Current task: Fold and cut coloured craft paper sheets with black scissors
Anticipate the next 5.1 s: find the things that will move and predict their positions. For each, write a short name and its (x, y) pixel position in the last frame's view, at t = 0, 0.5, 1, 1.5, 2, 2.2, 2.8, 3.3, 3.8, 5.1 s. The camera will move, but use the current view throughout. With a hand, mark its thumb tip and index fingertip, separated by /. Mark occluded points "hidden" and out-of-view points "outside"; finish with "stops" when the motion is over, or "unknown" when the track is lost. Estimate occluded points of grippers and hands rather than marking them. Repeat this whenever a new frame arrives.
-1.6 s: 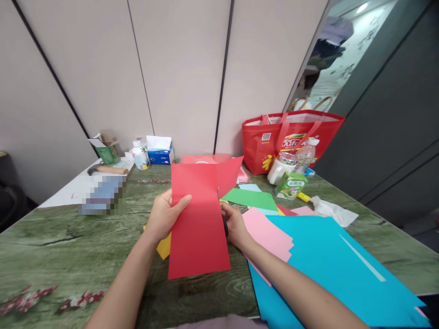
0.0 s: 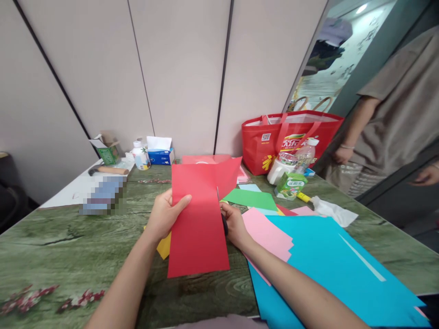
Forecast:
right hand: (208, 220)/(209, 213) (209, 218)/(216, 208) (209, 217)/(216, 209) (208, 219)/(215, 209) (208, 217)/(214, 210) (208, 217)/(214, 211) (208, 218)/(215, 211) (208, 218)/(216, 210) (209, 218)/(216, 210) (209, 218)/(218, 205)

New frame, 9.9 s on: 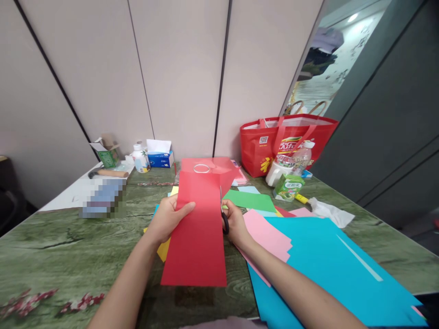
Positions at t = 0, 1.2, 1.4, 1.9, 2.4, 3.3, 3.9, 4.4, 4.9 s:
red paper sheet: (199, 219) (200, 219) (202, 223) (200, 225) (199, 232) stops

